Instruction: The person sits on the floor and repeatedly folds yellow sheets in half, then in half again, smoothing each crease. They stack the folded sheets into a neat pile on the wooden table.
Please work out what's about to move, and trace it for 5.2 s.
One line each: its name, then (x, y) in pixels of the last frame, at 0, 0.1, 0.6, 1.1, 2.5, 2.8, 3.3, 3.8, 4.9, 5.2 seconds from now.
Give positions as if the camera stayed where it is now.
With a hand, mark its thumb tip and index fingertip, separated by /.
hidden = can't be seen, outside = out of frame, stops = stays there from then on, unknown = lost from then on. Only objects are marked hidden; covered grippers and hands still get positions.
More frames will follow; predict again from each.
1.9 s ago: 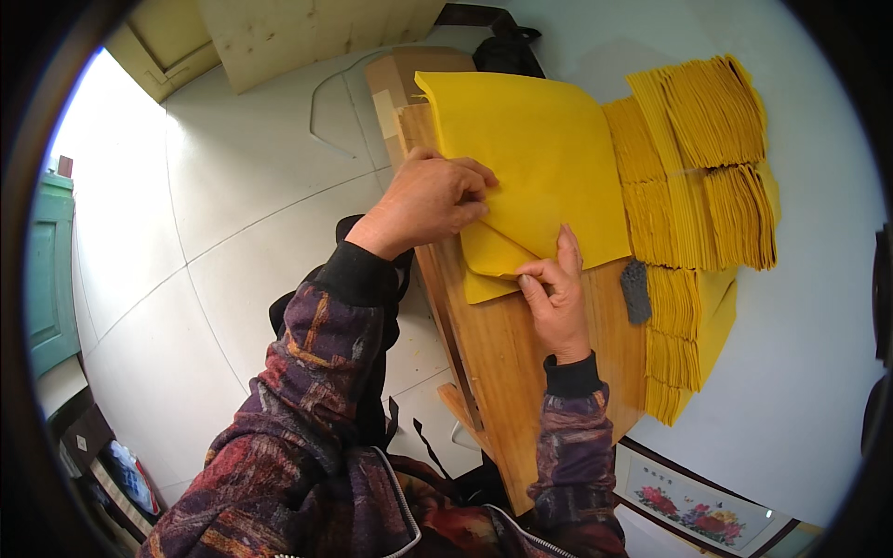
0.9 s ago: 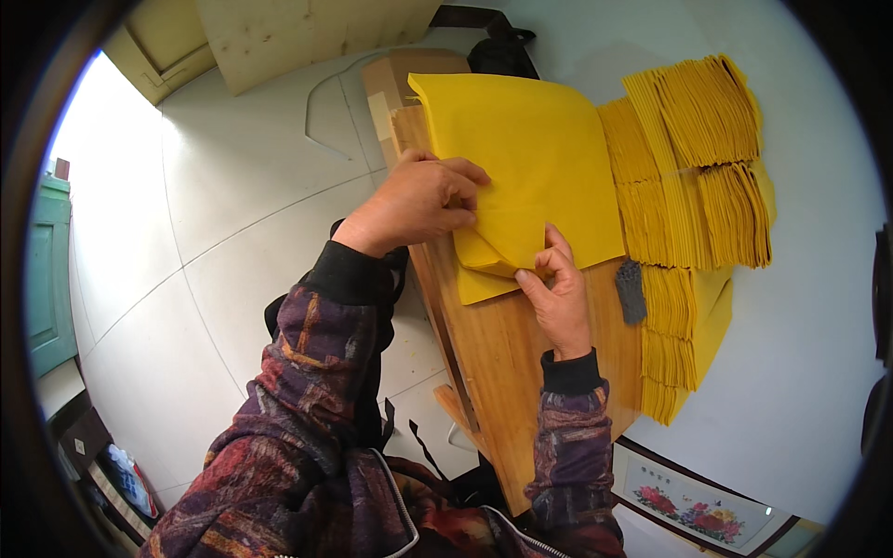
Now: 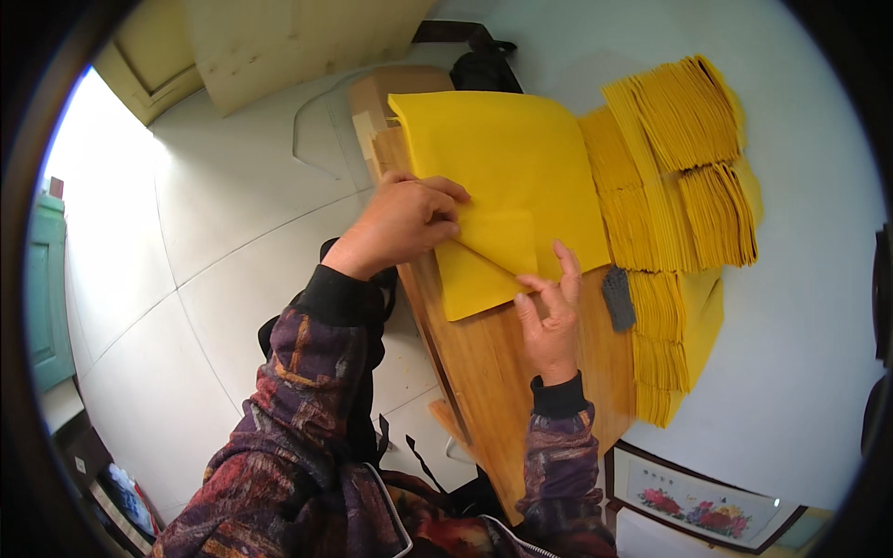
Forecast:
right hand: (522, 296)/(525, 281) (561, 295)/(568, 281) (605, 295)/(614, 296) (506, 301)/(505, 289) (510, 295)/(512, 289) (509, 293)/(516, 288) (517, 292)/(542, 265) (510, 294)/(512, 291) (515, 292)/(541, 277) (512, 294)/(514, 290)

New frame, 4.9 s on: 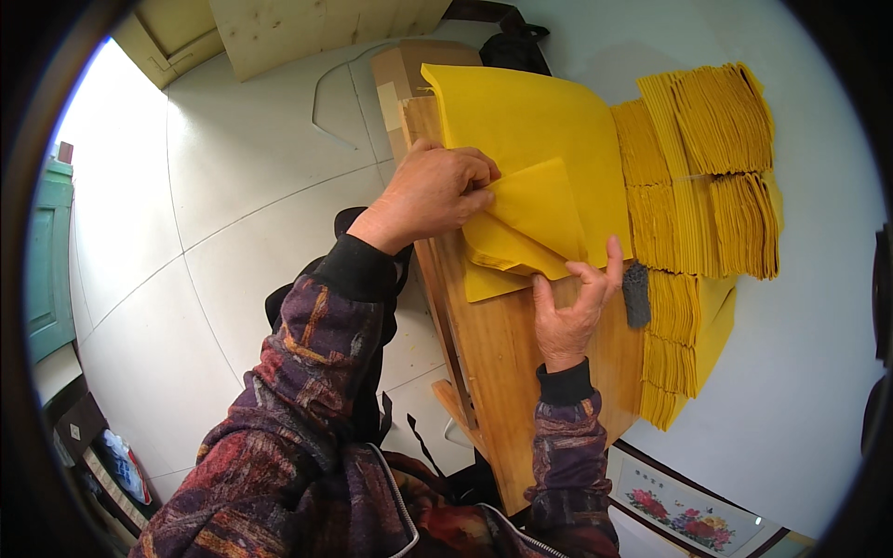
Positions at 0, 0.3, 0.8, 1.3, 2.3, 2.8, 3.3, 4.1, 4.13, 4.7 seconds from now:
left hand: (484, 194)/(469, 191) (484, 198)/(473, 193) (457, 212)/(468, 203) (481, 198)/(473, 190) (479, 200)/(471, 194) (481, 202)/(473, 194) (462, 211)/(468, 205) (482, 199)/(472, 193) (482, 200)/(472, 193) (469, 201)/(469, 193)
right hand: (537, 278)/(566, 266) (534, 280)/(536, 276) (530, 278)/(539, 273) (539, 277)/(557, 259) (534, 277)/(559, 255) (529, 281)/(531, 279) (529, 279)/(535, 276) (531, 280)/(535, 270) (530, 280)/(533, 273) (540, 286)/(547, 280)

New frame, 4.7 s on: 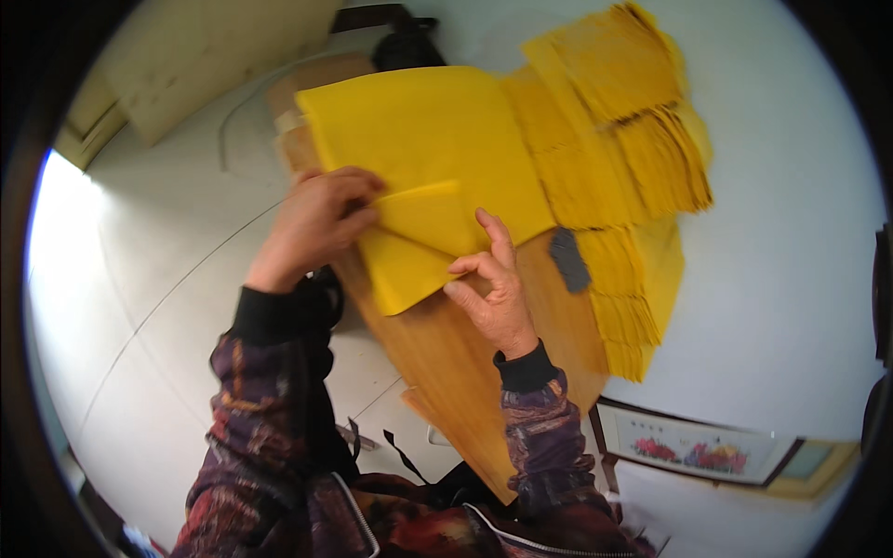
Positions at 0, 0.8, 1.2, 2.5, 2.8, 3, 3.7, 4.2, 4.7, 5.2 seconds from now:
right hand: (462, 279)/(468, 271) (495, 289)/(505, 280) (452, 282)/(449, 269) (457, 260)/(462, 261) (452, 275)/(473, 245) (455, 273)/(471, 249) (451, 270)/(456, 266) (453, 269)/(469, 232) (447, 272)/(451, 273) (448, 271)/(455, 269)

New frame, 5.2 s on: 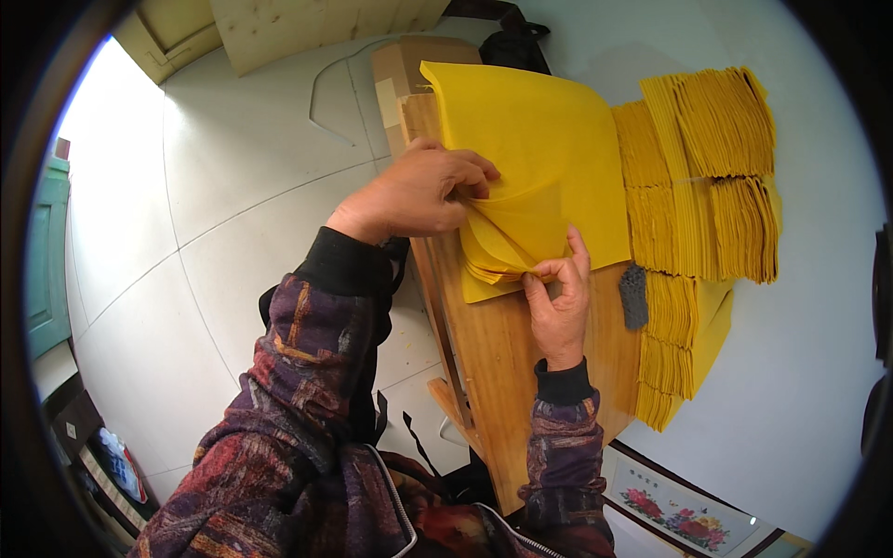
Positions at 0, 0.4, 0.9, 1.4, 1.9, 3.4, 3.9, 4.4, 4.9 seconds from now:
left hand: (453, 209)/(469, 200) (481, 201)/(472, 195) (481, 199)/(472, 195) (480, 200)/(475, 193) (466, 210)/(471, 199) (475, 201)/(469, 197) (479, 202)/(474, 199) stops
right hand: (528, 276)/(536, 275) (528, 275)/(562, 249) (521, 278)/(524, 273) (522, 280)/(524, 278) (523, 275)/(527, 270) (614, 301)/(625, 295) (523, 288)/(525, 273) (528, 277)/(533, 274) (548, 265)/(542, 271)

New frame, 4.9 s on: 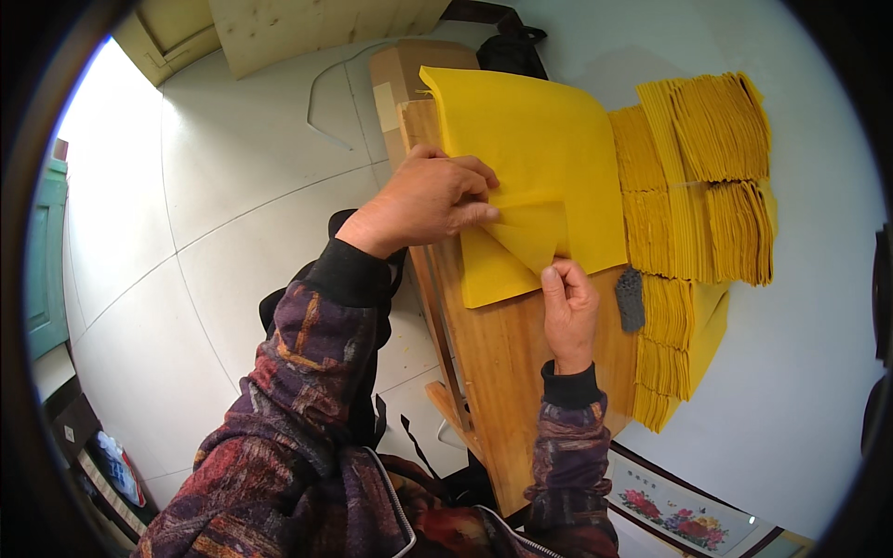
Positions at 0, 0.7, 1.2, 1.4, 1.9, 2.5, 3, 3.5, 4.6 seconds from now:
left hand: (481, 212)/(472, 210) (479, 210)/(473, 205) (479, 214)/(474, 205) (474, 214)/(473, 205) (465, 221)/(468, 211) (480, 207)/(472, 204) (475, 214)/(471, 206) (471, 214)/(471, 206) (456, 225)/(469, 213)
right hand: (545, 269)/(540, 275) (510, 302)/(510, 281) (521, 292)/(523, 282) (522, 288)/(527, 282) (522, 284)/(529, 278) (523, 294)/(523, 288) (522, 288)/(530, 284) (520, 288)/(530, 285) (521, 285)/(537, 285)

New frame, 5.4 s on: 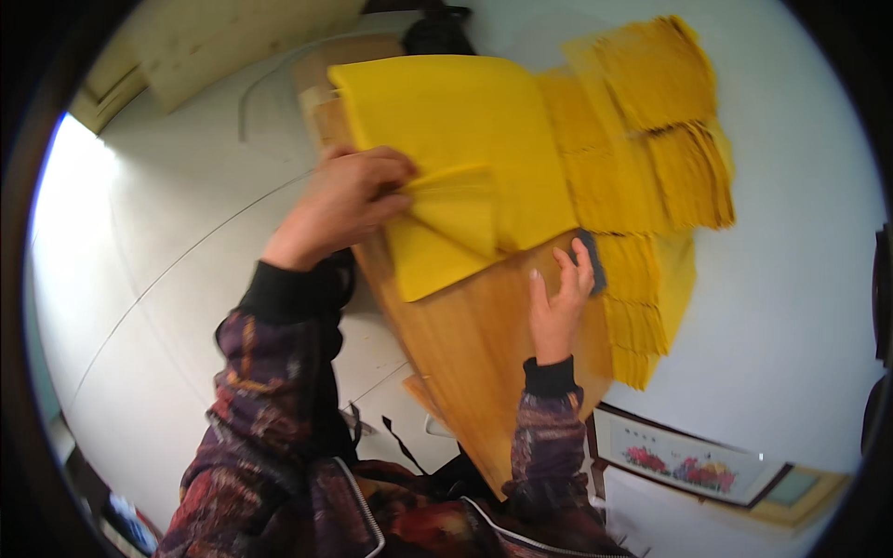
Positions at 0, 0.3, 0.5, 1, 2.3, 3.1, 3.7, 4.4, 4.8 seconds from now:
left hand: (398, 200)/(397, 190) (397, 199)/(395, 189) (405, 197)/(394, 192) (408, 197)/(400, 190) (404, 199)/(396, 194) (392, 206)/(397, 198) (382, 211)/(395, 201) (406, 196)/(392, 196) (408, 196)/(394, 195)
right hand: (533, 276)/(556, 254) (573, 265)/(581, 262) (582, 260)/(585, 265) (470, 283)/(467, 266) (475, 272)/(487, 245) (474, 271)/(473, 265) (472, 270)/(477, 265) (480, 270)/(490, 248) (477, 275)/(475, 268)

